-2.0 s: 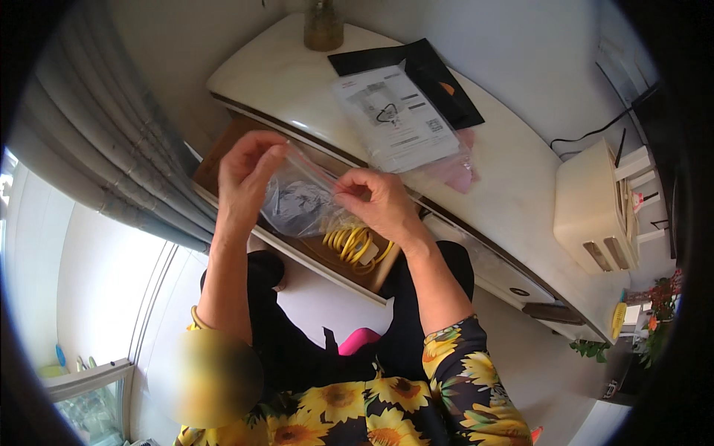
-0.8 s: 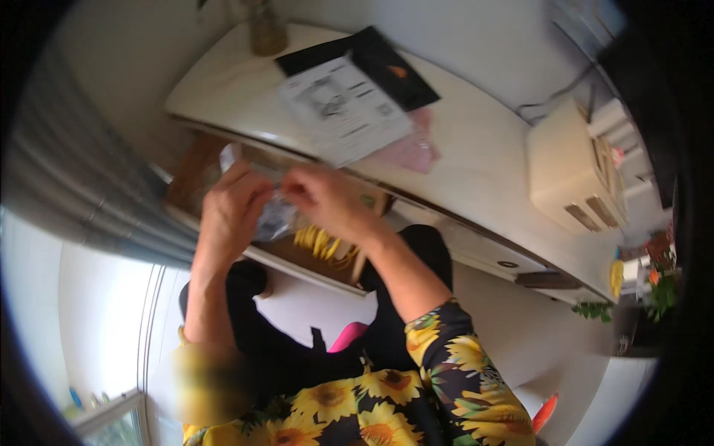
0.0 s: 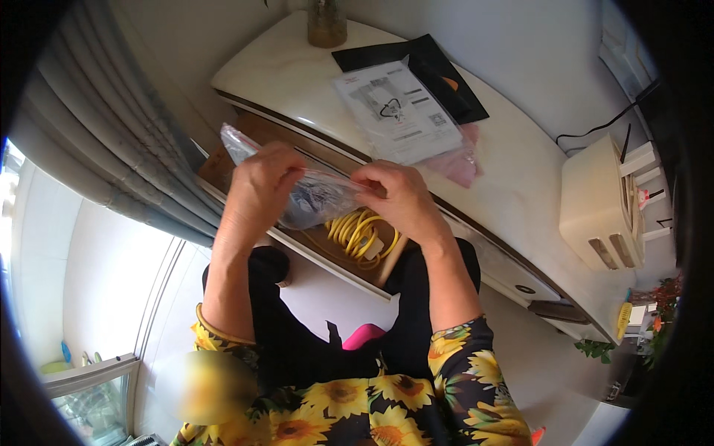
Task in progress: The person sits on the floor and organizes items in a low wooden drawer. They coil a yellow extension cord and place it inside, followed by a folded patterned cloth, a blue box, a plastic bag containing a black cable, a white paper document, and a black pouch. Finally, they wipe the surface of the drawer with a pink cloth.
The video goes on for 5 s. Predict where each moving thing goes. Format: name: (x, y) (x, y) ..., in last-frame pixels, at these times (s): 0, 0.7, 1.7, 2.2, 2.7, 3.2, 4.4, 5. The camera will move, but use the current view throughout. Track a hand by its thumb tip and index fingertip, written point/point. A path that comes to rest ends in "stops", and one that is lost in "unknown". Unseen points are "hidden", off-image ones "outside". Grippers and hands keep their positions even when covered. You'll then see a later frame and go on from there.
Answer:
clear zip bag of cables: (312, 195) (301, 195) (297, 198) (298, 198) (298, 198) (301, 201) (306, 205) (309, 206)
left hand: (298, 174)/(299, 166) (276, 169)/(277, 164) (281, 172)/(282, 167) (285, 173)/(286, 168) (288, 176)/(290, 169) (296, 179)/(296, 173) (301, 186)/(304, 178) (306, 182)/(310, 178)
right hand: (363, 192)/(361, 181) (365, 192)/(367, 184) (357, 193)/(360, 185) (353, 198)/(355, 188) (349, 198)/(353, 189) (346, 197)/(349, 190) (355, 201)/(357, 190) (348, 196)/(350, 188)

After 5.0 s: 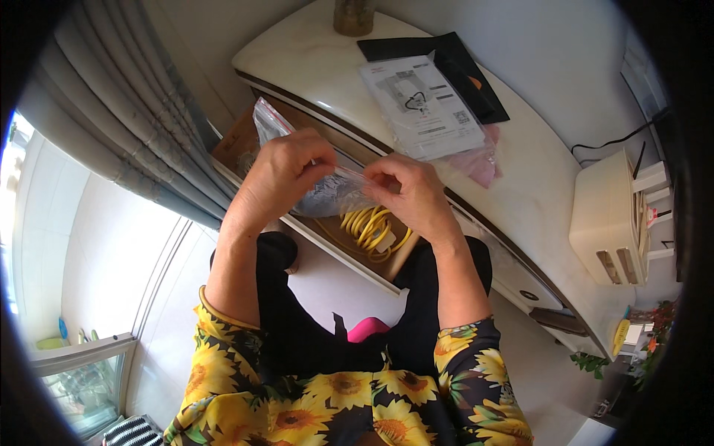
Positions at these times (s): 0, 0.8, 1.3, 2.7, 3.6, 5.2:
clear zip bag of cables: (329, 192) (344, 194) (341, 196) (334, 194) (340, 197) (339, 191)
left hand: (328, 167)/(333, 163) (345, 169)/(349, 166) (343, 177)/(345, 174) (337, 176)/(339, 170) (347, 175)/(349, 169) (332, 166)/(337, 161)

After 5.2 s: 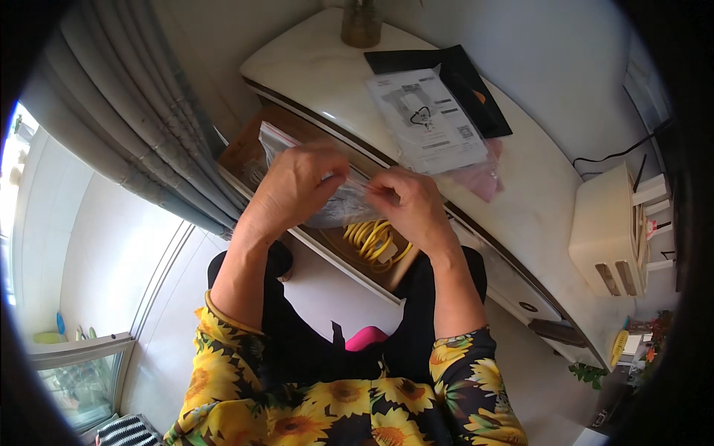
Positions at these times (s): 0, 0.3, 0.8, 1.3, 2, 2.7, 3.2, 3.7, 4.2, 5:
clear zip bag of cables: (344, 204) (347, 209) (342, 209) (341, 209) (332, 195) (328, 201) (333, 203) (332, 206) (326, 195) (325, 198)
left hand: (338, 179)/(343, 174) (348, 187)/(350, 182) (342, 185)/(346, 180) (342, 190)/(344, 182) (324, 168)/(326, 136) (339, 174)/(340, 166) (343, 176)/(341, 169) (345, 176)/(348, 170) (328, 155)/(331, 160) (328, 149)/(337, 150)
right hand: (372, 194)/(375, 188) (366, 194)/(369, 186) (364, 192)/(367, 185) (359, 190)/(361, 182) (367, 187)/(372, 180) (358, 187)/(363, 182) (353, 186)/(359, 178) (355, 184)/(359, 181) (347, 189)/(353, 180) (342, 185)/(350, 181)

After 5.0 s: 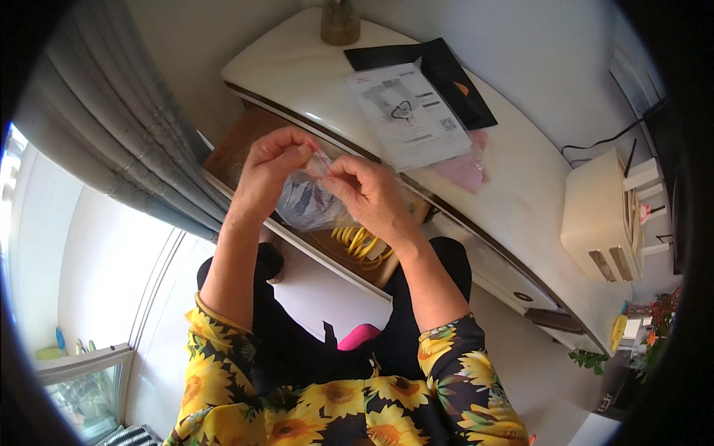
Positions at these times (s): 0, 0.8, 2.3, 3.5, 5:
clear zip bag of cables: (306, 197) (305, 191) (286, 175) (354, 167) (350, 197)
left hand: (307, 148)/(316, 148) (303, 142)/(307, 151) (192, 120)/(203, 119) (266, 210)/(294, 138) (301, 161)/(305, 147)
right hand: (323, 183)/(330, 179) (332, 190)/(339, 185) (346, 197)/(343, 175) (434, 132)/(410, 129) (428, 214)/(388, 149)

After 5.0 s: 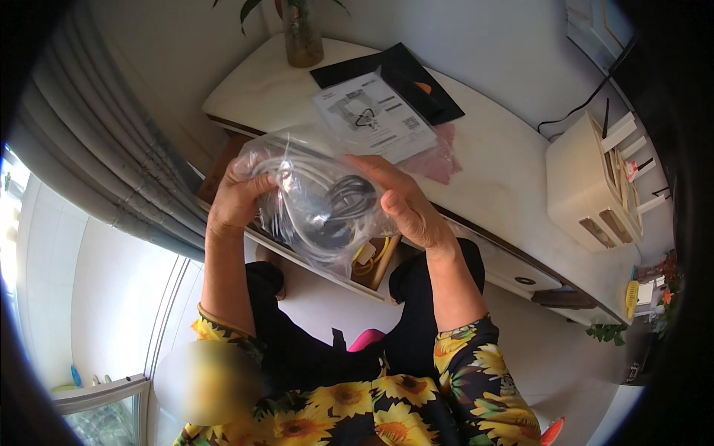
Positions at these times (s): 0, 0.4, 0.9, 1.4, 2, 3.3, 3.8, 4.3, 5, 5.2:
clear zip bag of cables: (321, 201) (300, 185) (301, 180) (319, 159) (320, 164) (248, 200) (273, 192) (240, 193) stops
white paper manual in plastic sleeve: (376, 118) (376, 118) (376, 118) (376, 118) (376, 118) (376, 118) (376, 118) (376, 118) (364, 134) (357, 138)
left hand: (276, 176)/(279, 164) (265, 145)/(267, 133) (267, 145)/(263, 133) (221, 148)/(287, 136) (263, 169)/(285, 155) (226, 202)/(224, 195) (257, 182)/(253, 171) (273, 159)/(267, 156) (333, 160)/(331, 147) (323, 167)/(318, 146)
right hand: (384, 202)/(350, 153) (327, 235)/(321, 155) (324, 205)/(321, 183) (378, 180)/(365, 128) (378, 182)/(370, 131) (285, 222)/(294, 199) (307, 232)/(298, 219) (437, 153)/(443, 133) (419, 139)/(423, 124) (421, 141)/(409, 128)

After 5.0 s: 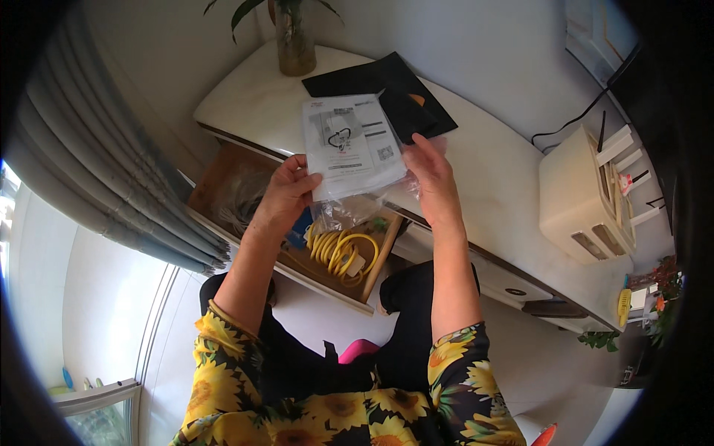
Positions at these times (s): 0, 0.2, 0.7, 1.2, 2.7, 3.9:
white paper manual in plastic sleeve: (351, 148) (343, 153) (327, 143) (312, 164) (298, 223) (304, 216)
left hand: (320, 174)/(318, 160) (310, 181)/(305, 160) (293, 202)/(291, 170) (277, 186)/(285, 165) (250, 202)/(260, 196) (250, 189)/(251, 191)
right hand: (408, 154)/(413, 137) (409, 156)/(398, 141) (386, 181)/(377, 157) (410, 170)/(380, 145) (326, 193)/(324, 185) (358, 177)/(355, 159)

